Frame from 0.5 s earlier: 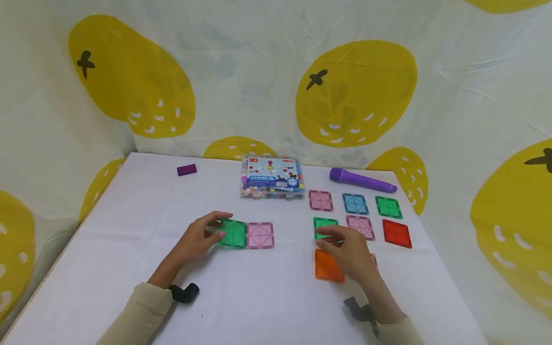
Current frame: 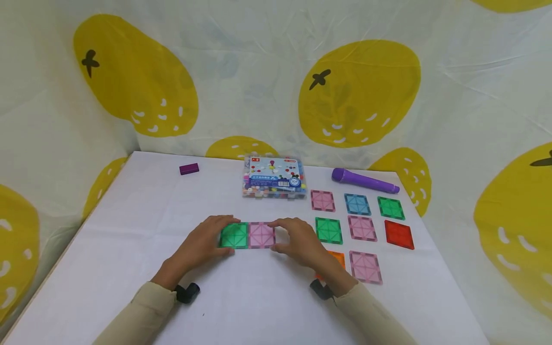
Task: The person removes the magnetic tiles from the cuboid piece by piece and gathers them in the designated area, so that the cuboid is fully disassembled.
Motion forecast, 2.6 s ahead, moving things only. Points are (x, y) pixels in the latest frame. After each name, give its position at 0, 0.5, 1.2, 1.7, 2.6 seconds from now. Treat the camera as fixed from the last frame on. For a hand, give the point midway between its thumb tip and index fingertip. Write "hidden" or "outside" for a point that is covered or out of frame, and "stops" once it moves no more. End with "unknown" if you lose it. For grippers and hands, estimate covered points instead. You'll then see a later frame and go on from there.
green square magnetic tile: (234, 235) (234, 235) (237, 238) (237, 239) (262, 248)
pink square magnetic tile: (261, 235) (261, 235) (264, 239) (266, 239) (329, 239)
left hand: (241, 238) (244, 241) (245, 244) (246, 246) (271, 255)
right hand: (275, 238) (264, 240) (266, 244) (269, 244) (334, 245)

